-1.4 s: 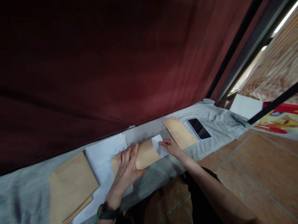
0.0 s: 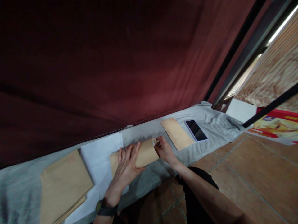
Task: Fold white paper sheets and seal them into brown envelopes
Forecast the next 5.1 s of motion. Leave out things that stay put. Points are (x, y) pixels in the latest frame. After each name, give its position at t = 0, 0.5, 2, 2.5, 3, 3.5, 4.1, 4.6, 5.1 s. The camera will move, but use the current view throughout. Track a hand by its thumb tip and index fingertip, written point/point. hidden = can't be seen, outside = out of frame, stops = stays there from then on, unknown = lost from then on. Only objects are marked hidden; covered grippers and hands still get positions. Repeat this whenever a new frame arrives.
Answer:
brown envelope: (139, 156) (143, 136) (140, 145) (141, 150) (141, 151) (143, 154) (144, 152) stops
left hand: (142, 164)/(139, 143) (137, 150)/(126, 141) (144, 157)/(143, 156) (144, 164)/(144, 159) (137, 156)/(139, 156) (147, 137)/(147, 130) (150, 152)/(152, 143) (154, 175)/(156, 161) (154, 185)/(156, 169)
right hand: (155, 147)/(155, 142) (160, 142)/(160, 140) (158, 152)/(159, 150) (151, 160)/(146, 151) (148, 164)/(145, 153) (147, 164)/(145, 153) (156, 155)/(150, 158) (158, 153)/(153, 155) (153, 163)/(147, 160)

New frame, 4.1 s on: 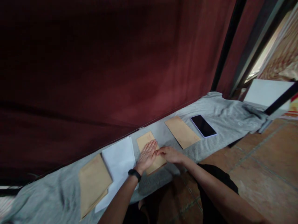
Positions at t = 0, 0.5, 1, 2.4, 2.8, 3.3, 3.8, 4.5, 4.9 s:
left hand: (156, 152)/(158, 143) (161, 173)/(162, 160) (161, 182)/(162, 168) (153, 172)/(153, 160) (156, 173)/(154, 161) (155, 172)/(154, 161) (155, 143)/(153, 136) (156, 161)/(155, 151) (157, 179)/(156, 167)
right hand: (161, 155)/(155, 157) (163, 152)/(158, 155) (158, 162)/(153, 159) (160, 165)/(155, 164) (161, 165)/(154, 163) (161, 165)/(154, 162) (160, 166)/(152, 163) (163, 168)/(155, 164) (165, 177)/(156, 170)

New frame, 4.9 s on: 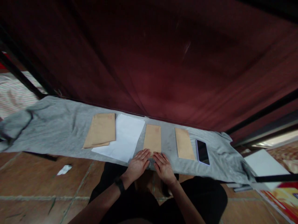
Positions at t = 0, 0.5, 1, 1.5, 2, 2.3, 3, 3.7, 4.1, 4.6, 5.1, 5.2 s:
left hand: (149, 161)/(152, 153) (147, 160)/(151, 155) (146, 161)/(151, 154) (145, 161)/(151, 155) (145, 161)/(151, 154) (145, 161)/(151, 154) (146, 160)/(150, 155) (147, 157)/(151, 154) (148, 155)/(149, 154) (147, 155)/(149, 154) (145, 160)/(150, 154) (146, 159)/(150, 154)
right hand: (155, 164)/(152, 156) (157, 158)/(154, 151) (152, 140)/(150, 134) (154, 133)/(157, 127) (153, 137)/(156, 130) (149, 134)/(149, 127) (147, 151)/(144, 143) (158, 158)/(155, 156) (159, 156)/(157, 156) (154, 159)/(152, 152) (155, 164)/(154, 154) (157, 164)/(157, 154)

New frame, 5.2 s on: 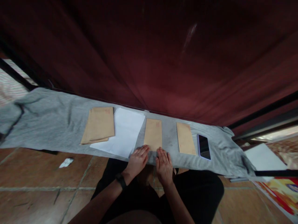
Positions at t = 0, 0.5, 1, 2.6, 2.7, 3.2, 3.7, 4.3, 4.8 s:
brown envelope: (153, 134) (153, 134) (153, 134) (155, 133) (156, 133) (165, 138) (162, 140) stops
left hand: (146, 155)/(151, 149) (155, 160)/(158, 151) (147, 159)/(149, 149) (151, 147)/(154, 144) (154, 147)/(156, 144) (159, 149)/(157, 142) (152, 151)/(153, 144) (166, 140)/(168, 135) (169, 134)/(170, 128)
right hand: (158, 159)/(157, 150) (160, 160)/(159, 151) (156, 159)/(156, 150) (158, 156)/(158, 148) (160, 154)/(159, 146) (164, 151)/(162, 154) (165, 158)/(161, 156) (161, 162)/(162, 152) (161, 162)/(162, 151)

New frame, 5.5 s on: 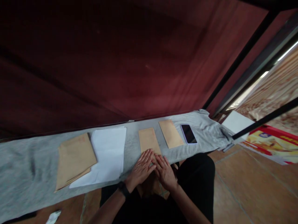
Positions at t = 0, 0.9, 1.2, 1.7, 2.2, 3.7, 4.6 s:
left hand: (155, 167)/(155, 154) (151, 175)/(150, 162) (155, 158)/(153, 148) (154, 137)/(154, 130) (153, 160)/(156, 151) (149, 171)/(154, 162) (152, 173)/(154, 161)

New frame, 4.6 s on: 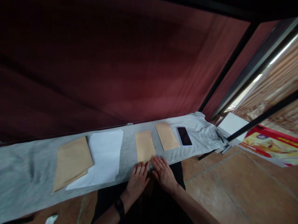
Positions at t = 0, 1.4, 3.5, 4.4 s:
brown envelope: (145, 147) (146, 148) (137, 140) (143, 147)
left hand: (147, 176)/(149, 164) (153, 141)/(152, 135) (141, 149)/(140, 149) (140, 161)/(136, 161)

